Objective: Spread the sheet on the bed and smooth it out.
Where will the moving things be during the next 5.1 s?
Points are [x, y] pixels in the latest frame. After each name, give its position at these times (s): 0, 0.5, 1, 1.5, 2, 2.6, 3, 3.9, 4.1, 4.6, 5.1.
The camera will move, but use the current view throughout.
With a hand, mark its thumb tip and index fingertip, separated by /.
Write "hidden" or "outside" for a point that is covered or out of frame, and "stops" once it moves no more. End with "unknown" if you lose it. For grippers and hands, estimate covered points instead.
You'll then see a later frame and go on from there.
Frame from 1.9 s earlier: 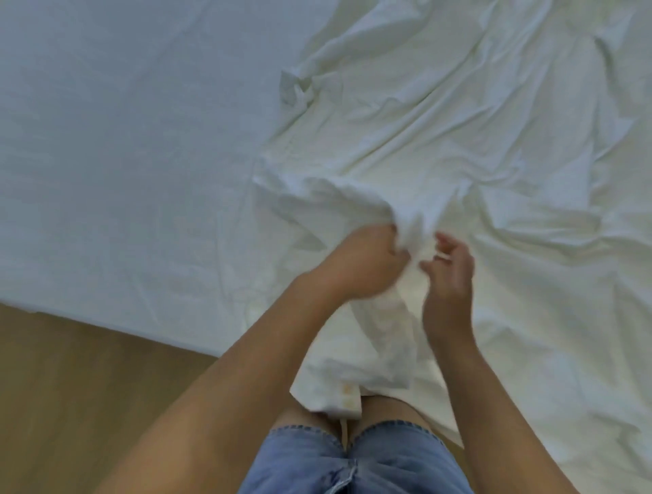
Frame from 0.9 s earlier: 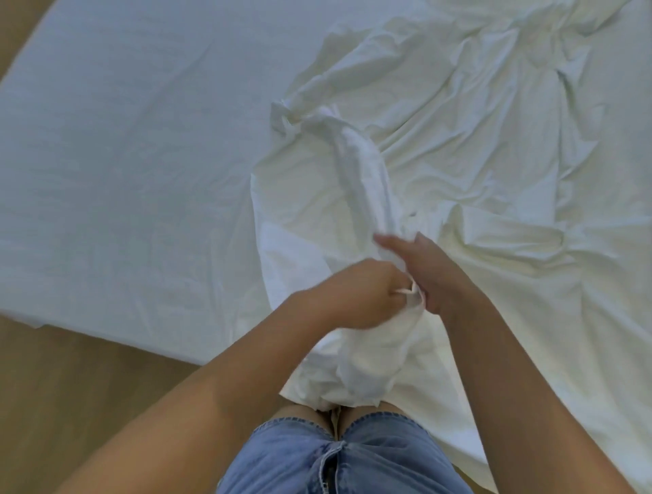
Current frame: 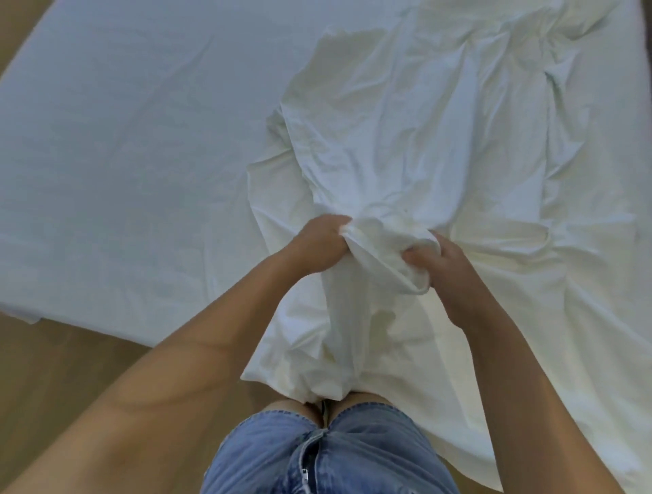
white bed sheet: [474, 209] [397, 198] [196, 214] [1, 178] outside outside outside outside outside outside outside
left hand: [353, 238]/[353, 249] [254, 197]/[266, 198] [106, 130]/[130, 149] [5, 101]/outside outside outside outside outside outside outside [17, 65]/[37, 43]
right hand: [395, 253]/[396, 243] [286, 258]/[293, 250] [129, 222]/[114, 208] outside outside outside outside outside outside outside outside/[5, 78]

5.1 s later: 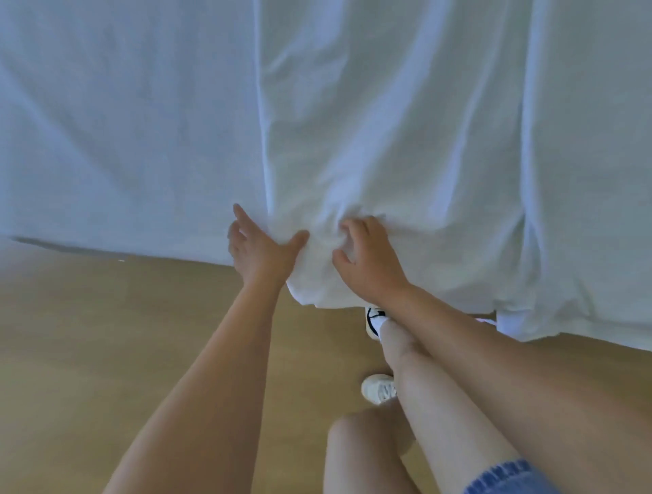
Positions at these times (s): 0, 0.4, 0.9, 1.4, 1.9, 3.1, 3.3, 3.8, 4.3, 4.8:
white bed sheet: [479, 122] [413, 129] [414, 69] [221, 16] [31, 12] outside outside outside outside outside
left hand: [299, 230]/[236, 209] [278, 234]/[290, 231] [271, 116]/[278, 131] [24, 256]/[57, 250] [30, 67]/[42, 84] outside outside outside outside outside
right hand: [339, 249]/[343, 227] [298, 181]/[293, 172] [310, 182]/[308, 182] [27, 145]/[60, 135] [4, 199]/outside outside outside outside outside outside

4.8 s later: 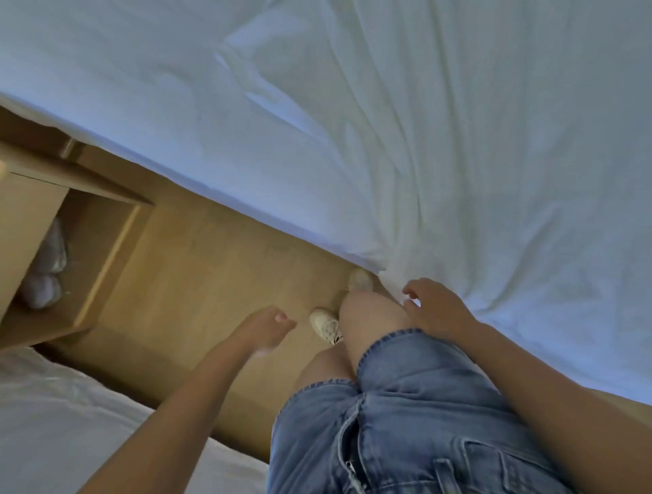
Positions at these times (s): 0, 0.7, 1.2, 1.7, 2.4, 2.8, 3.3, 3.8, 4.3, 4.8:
white bed sheet: [499, 143] [382, 41] outside [493, 2] outside outside outside outside outside outside
left hand: [295, 317]/[291, 325] [256, 47]/[235, 54] [254, 10]/[263, 28] outside outside outside outside outside [7, 11]/[1, 20] outside
right hand: [405, 300]/[404, 298] [265, 64]/[275, 49] [287, 26]/[279, 25] [475, 53]/[479, 63] outside outside outside [15, 33]/[57, 34] outside outside

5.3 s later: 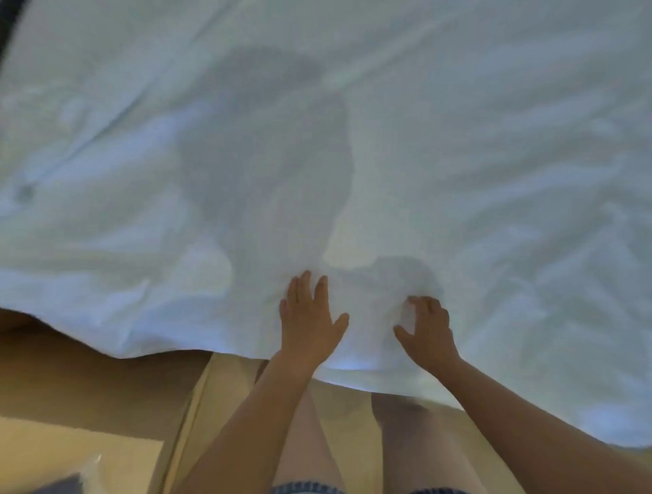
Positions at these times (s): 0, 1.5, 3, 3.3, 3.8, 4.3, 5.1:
white bed sheet: [387, 173] outside outside outside outside outside [516, 246]
left hand: [345, 307]/[319, 270] outside outside outside [649, 421]/[625, 395] [620, 397]/[594, 364] [529, 357]/[495, 315]
right hand: [395, 329]/[410, 302] outside outside outside outside outside [581, 316]/[552, 317]

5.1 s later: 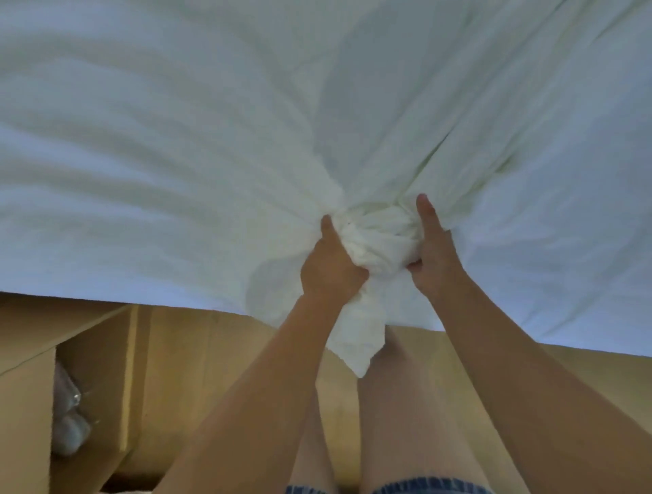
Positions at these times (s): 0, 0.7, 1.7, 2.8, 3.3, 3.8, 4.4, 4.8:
white bed sheet: [295, 112] [45, 15] outside outside stops
left hand: [366, 263]/[327, 217] [93, 197]/[82, 151] outside [272, 492]/[275, 483] [594, 430]/[570, 411] outside outside outside
right hand: [406, 195]/[410, 209] [111, 139]/[108, 142] outside outside outside outside outside outside

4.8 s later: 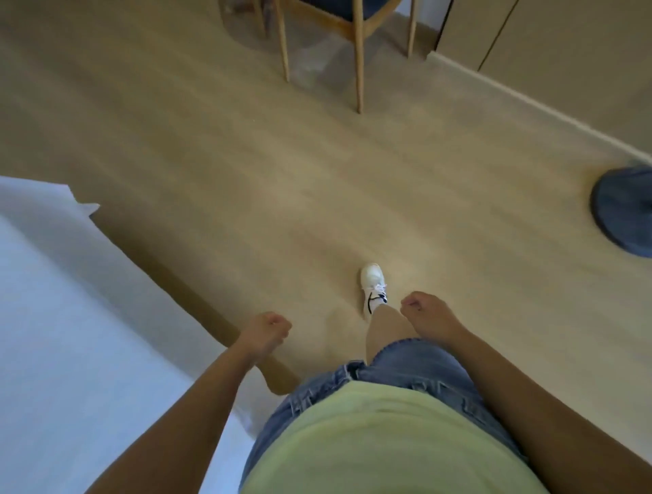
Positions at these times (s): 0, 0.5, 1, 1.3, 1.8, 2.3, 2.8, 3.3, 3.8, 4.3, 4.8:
left hand: [287, 325]/[288, 333] [216, 205]/[221, 204] [89, 139]/[91, 143] [39, 98]/[47, 103] outside outside outside outside outside outside outside
right hand: [403, 306]/[400, 309] [290, 120]/[292, 126] [137, 68]/[144, 75] [60, 43]/[68, 50] outside outside outside outside outside outside outside

